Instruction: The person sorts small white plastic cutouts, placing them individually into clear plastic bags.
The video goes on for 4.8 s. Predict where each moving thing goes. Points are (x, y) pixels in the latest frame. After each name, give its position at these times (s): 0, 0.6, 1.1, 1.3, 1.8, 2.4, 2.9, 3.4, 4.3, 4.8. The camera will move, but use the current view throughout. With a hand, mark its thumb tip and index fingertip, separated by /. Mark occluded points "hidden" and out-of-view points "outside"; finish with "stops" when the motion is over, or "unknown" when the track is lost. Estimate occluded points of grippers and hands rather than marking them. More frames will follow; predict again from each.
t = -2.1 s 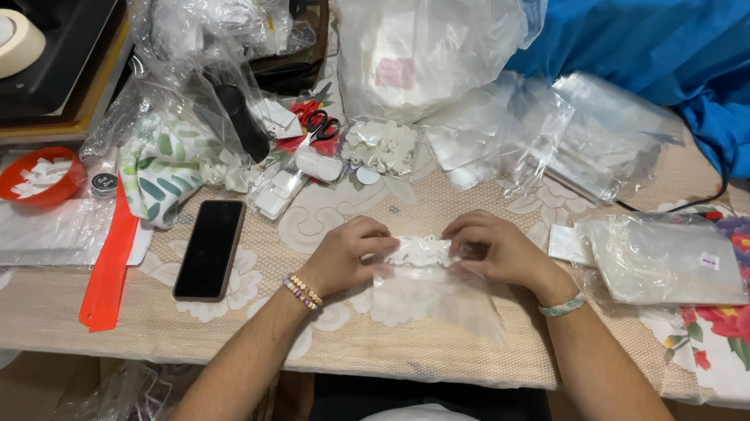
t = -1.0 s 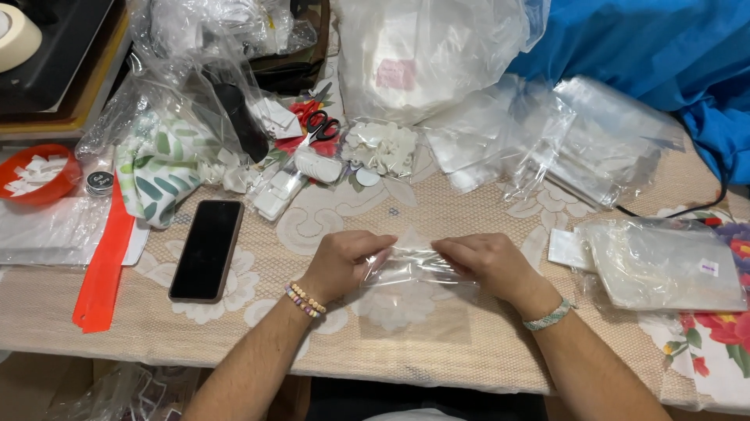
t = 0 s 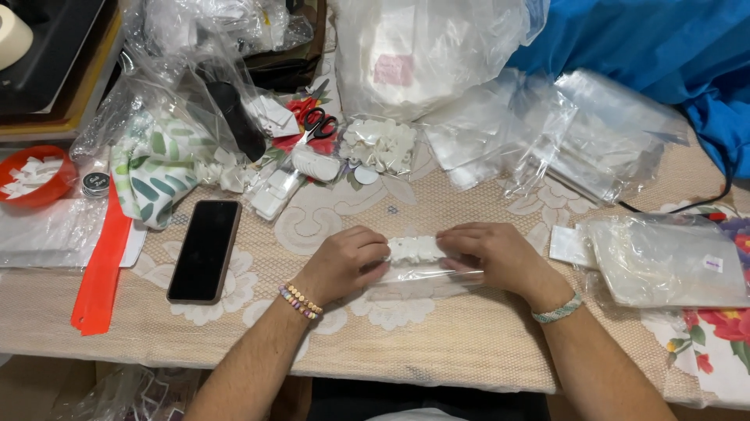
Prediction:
clear bag of white cutouts: (416, 254) (413, 254) (407, 247) (405, 255) (414, 248) (386, 256) (430, 210) (428, 258) stops
clear bag of white cutouts: (220, 165) (220, 165) (220, 165) (220, 165) (220, 165) (220, 165) (215, 159) (267, 157) (355, 178) (354, 184)
left hand: (388, 265)/(388, 255) (382, 254)/(391, 243) (388, 257)/(388, 250) (382, 250)/(388, 245) (395, 267)/(400, 244) (341, 218)/(331, 188) (212, 113)/(191, 112) (223, 8)/(183, 34) unknown
right hand: (443, 264)/(438, 248) (438, 267)/(434, 239) (430, 273)/(423, 244) (431, 264)/(426, 247) (441, 238)/(438, 231) (423, 260)/(409, 242) (453, 219)/(459, 203) (413, 235)/(430, 165) (351, 261)/(359, 227) (372, 254)/(358, 248)

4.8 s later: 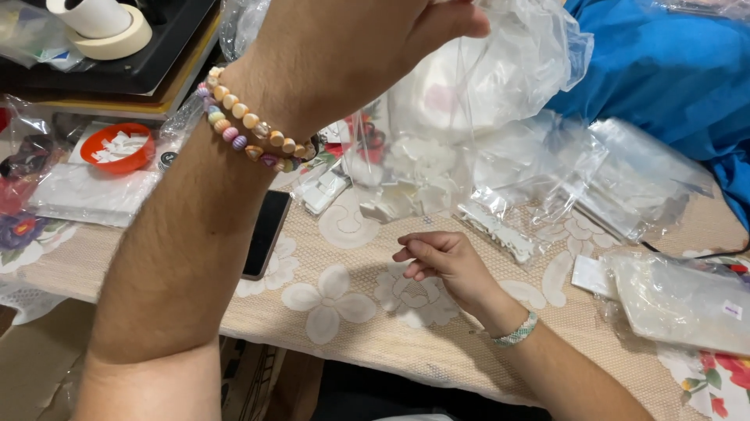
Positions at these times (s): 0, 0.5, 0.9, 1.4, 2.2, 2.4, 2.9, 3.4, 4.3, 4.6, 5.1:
clear bag of white cutouts: (406, 184) (418, 185) (411, 264) (391, 253) (438, 245) (436, 247) (434, 246) (433, 246) (434, 250) (435, 250) (429, 256)
right hand: (409, 250)/(396, 244) (467, 228)/(531, 125) (424, 224)/(413, 222) (399, 258)/(394, 244) (473, 213)/(457, 208) (464, 235)/(450, 230) (453, 254)/(449, 238) (470, 233)/(459, 225) (478, 275)/(488, 232) (465, 266)/(483, 209) (467, 259)/(461, 250)

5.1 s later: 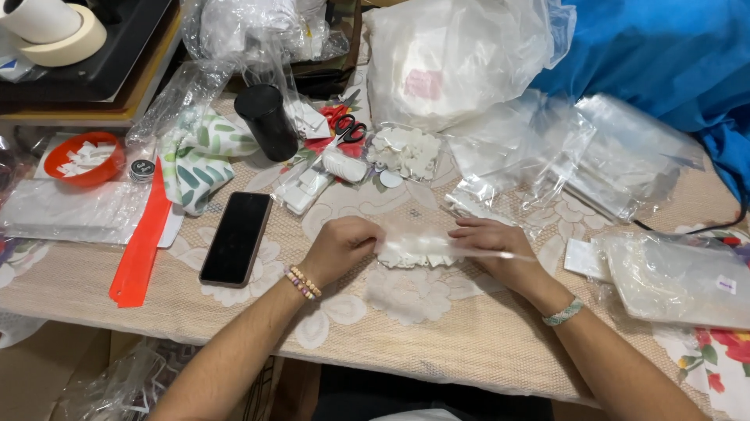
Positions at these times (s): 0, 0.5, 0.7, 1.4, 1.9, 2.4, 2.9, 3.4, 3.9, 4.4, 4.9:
clear bag of white cutouts: (418, 250) (424, 262) (424, 266) (427, 267) (431, 278) (431, 278) (426, 280) (437, 287) (422, 285) (433, 284) (432, 275)
left hand: (379, 243)/(385, 237) (382, 248)/(386, 245) (386, 256)/(388, 252) (404, 276)/(418, 260) (400, 265)/(415, 256) (410, 286)/(418, 268) (408, 266)/(417, 256) (410, 293)/(418, 275) (406, 273)/(420, 268) (420, 299)/(421, 271) (416, 286)/(416, 273)
right hand: (458, 250)/(451, 242) (473, 252)/(458, 248) (457, 268)/(452, 247) (449, 272)/(438, 253) (451, 267)/(448, 253) (443, 294)/(435, 261) (443, 275)/(451, 263) (439, 294)/(431, 268) (439, 287)/(435, 269) (434, 300)/(428, 269) (453, 278)/(440, 252)

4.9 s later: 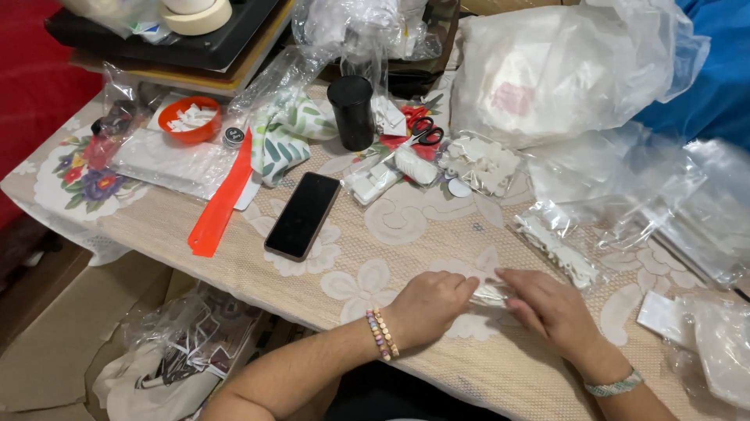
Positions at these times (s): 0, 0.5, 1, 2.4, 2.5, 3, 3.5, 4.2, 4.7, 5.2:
clear bag of white cutouts: (558, 249) (558, 249) (558, 249) (575, 262) (574, 260) (553, 254) (553, 262) (261, 196) (281, 176) (264, 191)
clear bag of white cutouts: (490, 294) (240, 172) (233, 156) (218, 171) stops
left hand: (469, 301)/(471, 288) (240, 192)/(233, 174) (215, 177)/(220, 167) (567, 237)/(576, 233) (568, 237)/(570, 232) (540, 261)/(541, 243) (539, 264)/(535, 255) (262, 193)/(263, 197) (287, 176)/(281, 167) (382, 173)/(360, 168)
right hand: (510, 302)/(501, 272) (531, 278)/(529, 256) (527, 277)/(525, 258) (578, 251)/(609, 245) (576, 253)/(606, 244) (557, 269)/(565, 249) (559, 267)/(561, 248) (551, 268)/(563, 238) (548, 271)/(558, 241) (547, 275)/(555, 245)

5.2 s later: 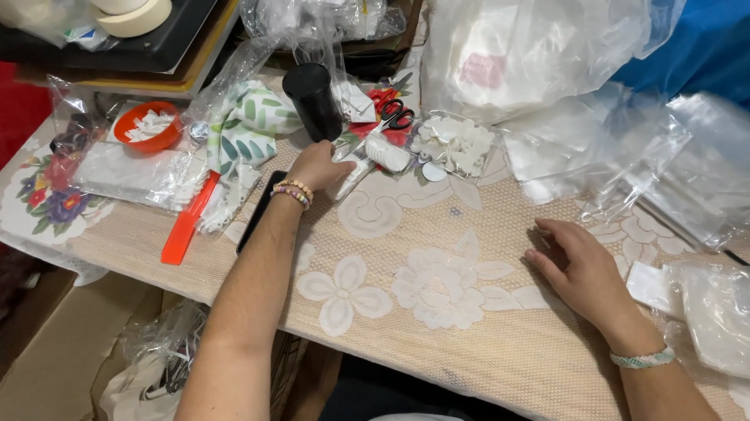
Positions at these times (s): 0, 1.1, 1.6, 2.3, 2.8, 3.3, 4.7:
small packet of white rectangular tags: (350, 171) (366, 174) (412, 220) (200, 191) (202, 187) (202, 187) hidden
packet of white rounded tags: (388, 153) (388, 153) (388, 153) (388, 153) (391, 152) (386, 157) (246, 184)
left hand: (355, 164)/(333, 161) (367, 185)/(360, 175) (401, 210)/(418, 204) (197, 190)/(196, 180) (366, 163)/(373, 143) (381, 176)/(392, 149) (234, 169)/(234, 165)
right hand: (530, 255)/(538, 223) (522, 255)/(523, 231) (409, 227)/(417, 209) (438, 241)/(440, 218) (434, 244)/(435, 222) (434, 248)/(433, 225) (432, 249)/(431, 226)

